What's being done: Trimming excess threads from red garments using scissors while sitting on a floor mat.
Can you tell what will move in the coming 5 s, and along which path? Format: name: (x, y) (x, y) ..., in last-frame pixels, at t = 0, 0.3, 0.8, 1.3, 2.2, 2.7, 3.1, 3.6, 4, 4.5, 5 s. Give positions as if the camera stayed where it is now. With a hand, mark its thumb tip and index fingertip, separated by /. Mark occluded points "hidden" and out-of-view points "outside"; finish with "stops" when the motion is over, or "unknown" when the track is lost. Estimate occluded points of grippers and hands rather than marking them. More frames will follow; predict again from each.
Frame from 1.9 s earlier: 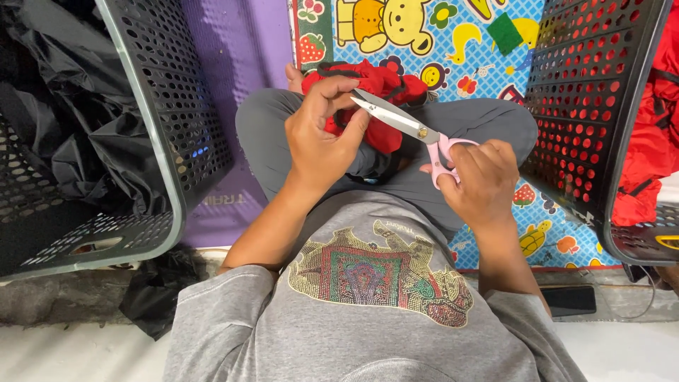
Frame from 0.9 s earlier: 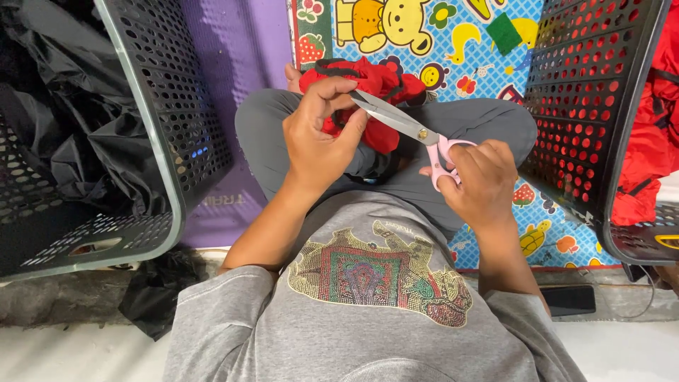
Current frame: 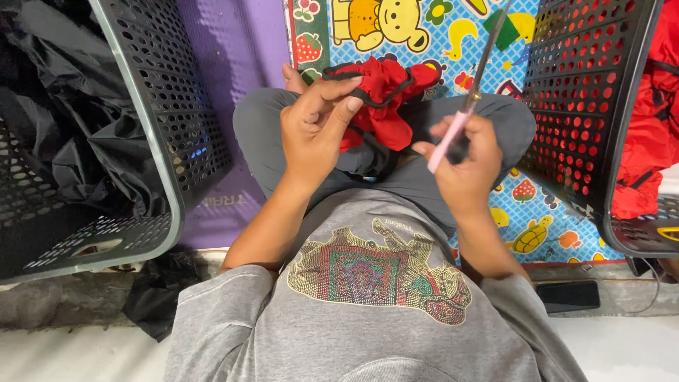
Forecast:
pink-handled scissors: (471, 100) (432, 79) (469, 52) (472, 64) (449, 68) (472, 62) (428, 52) (429, 110) (404, 137) (398, 137) (419, 134)
red garment with black trim: (380, 101) (372, 102) (382, 113) (373, 97) (387, 98) (381, 101) (378, 137) (376, 118) (368, 101) (374, 108) (370, 103)
left hand: (357, 103)/(355, 83) (356, 105)/(359, 99) (373, 118)/(376, 104) (371, 107)/(367, 110) (383, 125)/(364, 82) (376, 115)/(373, 88) (370, 107)/(366, 97) (342, 87)/(333, 79) (341, 85)/(330, 81) (343, 89)/(330, 87) (344, 90)/(330, 89)
right hand: (415, 147)/(451, 120) (382, 126)/(407, 103) (411, 105)/(436, 81) (405, 112)/(435, 90) (387, 119)/(410, 97) (396, 113)/(422, 91) (382, 111)/(400, 91) (398, 174)/(424, 140) (398, 190)/(415, 163) (408, 188)/(418, 170) (406, 192)/(418, 162)

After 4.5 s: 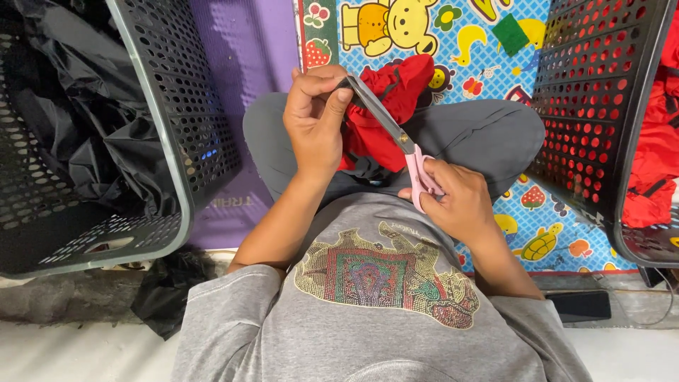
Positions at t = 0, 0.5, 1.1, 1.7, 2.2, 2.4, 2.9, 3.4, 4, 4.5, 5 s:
pink-handled scissors: (404, 140) (425, 137) (429, 145) (438, 145) (454, 137) (451, 136) (461, 101) (416, 79) (461, 46) (471, 45) (489, 44)
red garment with black trim: (382, 111) (378, 107) (361, 107) (350, 96) (349, 99) (354, 99) (389, 123) (384, 105) (389, 121) (391, 113) (430, 109)
left hand: (352, 93)/(338, 90) (353, 93)/(339, 92) (353, 96)/(349, 102) (349, 98)/(355, 113) (356, 109)/(348, 115) (350, 107)/(349, 110) (342, 102)/(344, 85) (384, 118)/(376, 106) (365, 118)/(370, 124) (368, 124)/(372, 118) (401, 116)/(409, 96)
right hand: (413, 191)/(425, 174) (412, 195)/(424, 165) (437, 186)/(445, 174) (465, 176)/(470, 170) (450, 179)/(475, 165) (456, 174)/(469, 174) (432, 160)/(443, 138) (381, 126)/(415, 106) (421, 111)/(437, 83) (429, 108)/(446, 80) (445, 102)/(459, 77)

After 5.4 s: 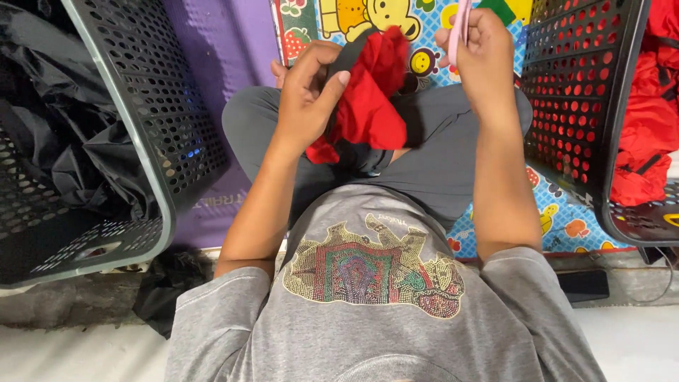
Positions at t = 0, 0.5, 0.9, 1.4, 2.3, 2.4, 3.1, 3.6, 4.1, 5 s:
pink-handled scissors: (462, 16) (447, 17) (437, 1) (450, 19) stops
red garment with black trim: (366, 95) (356, 65) (352, 92) (357, 100) (369, 129) (359, 125) (355, 89) (367, 104) (376, 95) (385, 86)
left hand: (346, 78)/(343, 63) (332, 99)/(316, 70) (331, 97)/(320, 62) (341, 85)/(326, 87) (364, 131)/(374, 125) (349, 119)/(349, 114) (296, 76)/(293, 73) (287, 76)/(285, 86) (320, 81)/(324, 82) (314, 62)/(317, 70)
right hand: (445, 38)/(453, 21) (444, 47)/(466, 34) (423, 28)/(432, 18) (390, 75)/(387, 71) (403, 129)/(404, 118) (424, 109)/(424, 111) (459, 75)/(459, 85) (456, 64)/(453, 61) (454, 63)/(451, 60) (460, 50)/(460, 57)

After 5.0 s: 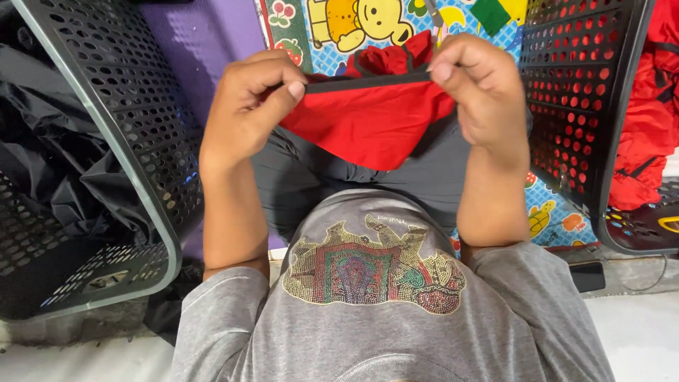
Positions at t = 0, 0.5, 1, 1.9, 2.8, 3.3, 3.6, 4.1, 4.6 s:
red garment with black trim: (366, 108) (366, 112) (364, 113) (358, 106) (373, 86) (374, 109) (373, 110) (374, 113) (359, 111)
left hand: (294, 92)/(298, 99) (292, 101)/(291, 105) (295, 107)/(292, 105) (269, 83)/(278, 103) (354, 126)/(354, 128) (315, 115)/(310, 121) (308, 115)/(301, 119) (315, 110)/(318, 116) (330, 107)/(333, 107)
right hand: (437, 68)/(438, 75) (441, 77)/(443, 85) (430, 86)/(433, 89) (458, 92)/(452, 115) (365, 136)/(364, 109) (422, 100)/(429, 108) (446, 94)/(446, 101) (443, 88)/(441, 95) (377, 109)/(383, 99)

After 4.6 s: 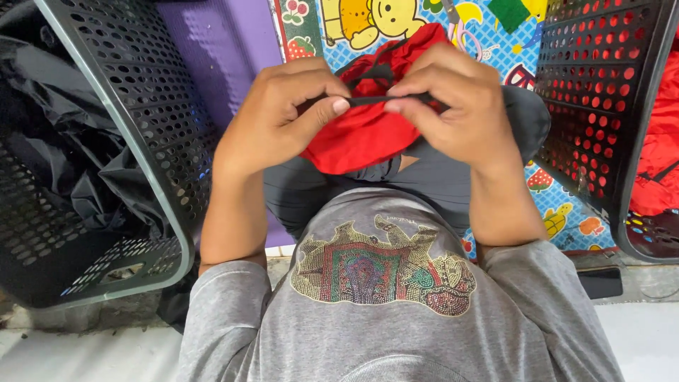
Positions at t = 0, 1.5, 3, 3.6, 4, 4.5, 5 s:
red garment with black trim: (371, 108) (379, 103) (375, 94) (384, 93) (378, 99) (374, 98) (368, 100)
left hand: (342, 104)/(345, 104) (285, 80)/(276, 111) (348, 124)/(359, 112) (322, 116)/(325, 105) (323, 124)/(313, 107) (291, 114)/(294, 111) (315, 112)/(307, 110)
right hand: (390, 106)/(397, 96) (484, 72)/(484, 84) (404, 106)/(394, 67) (450, 74)/(450, 81) (481, 68)/(479, 75) (509, 62)/(506, 68) (444, 80)/(446, 88)

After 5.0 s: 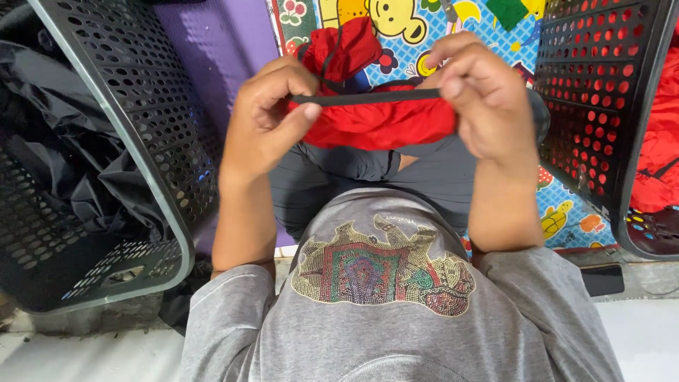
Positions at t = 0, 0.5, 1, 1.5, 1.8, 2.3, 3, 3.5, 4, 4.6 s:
red garment with black trim: (366, 101) (355, 103) (358, 102) (368, 100) (364, 89) (373, 82) (372, 89) (398, 55) (401, 57) (386, 83)
left hand: (313, 113)/(305, 111) (320, 93)/(289, 85) (310, 90)/(284, 90) (356, 113)/(342, 104) (364, 115)/(368, 98) (297, 79)/(299, 87) (308, 96)/(309, 94) (359, 89)/(358, 75) (352, 70)/(362, 64) (347, 62)/(330, 74)
right hand: (443, 81)/(445, 89) (420, 101)/(416, 96) (440, 95)/(435, 96) (434, 82)/(433, 82) (389, 93)/(390, 79) (482, 48)/(482, 47) (466, 59)/(477, 57) (455, 283)/(415, 237) (354, 279)/(355, 236) (340, 274)/(358, 242)

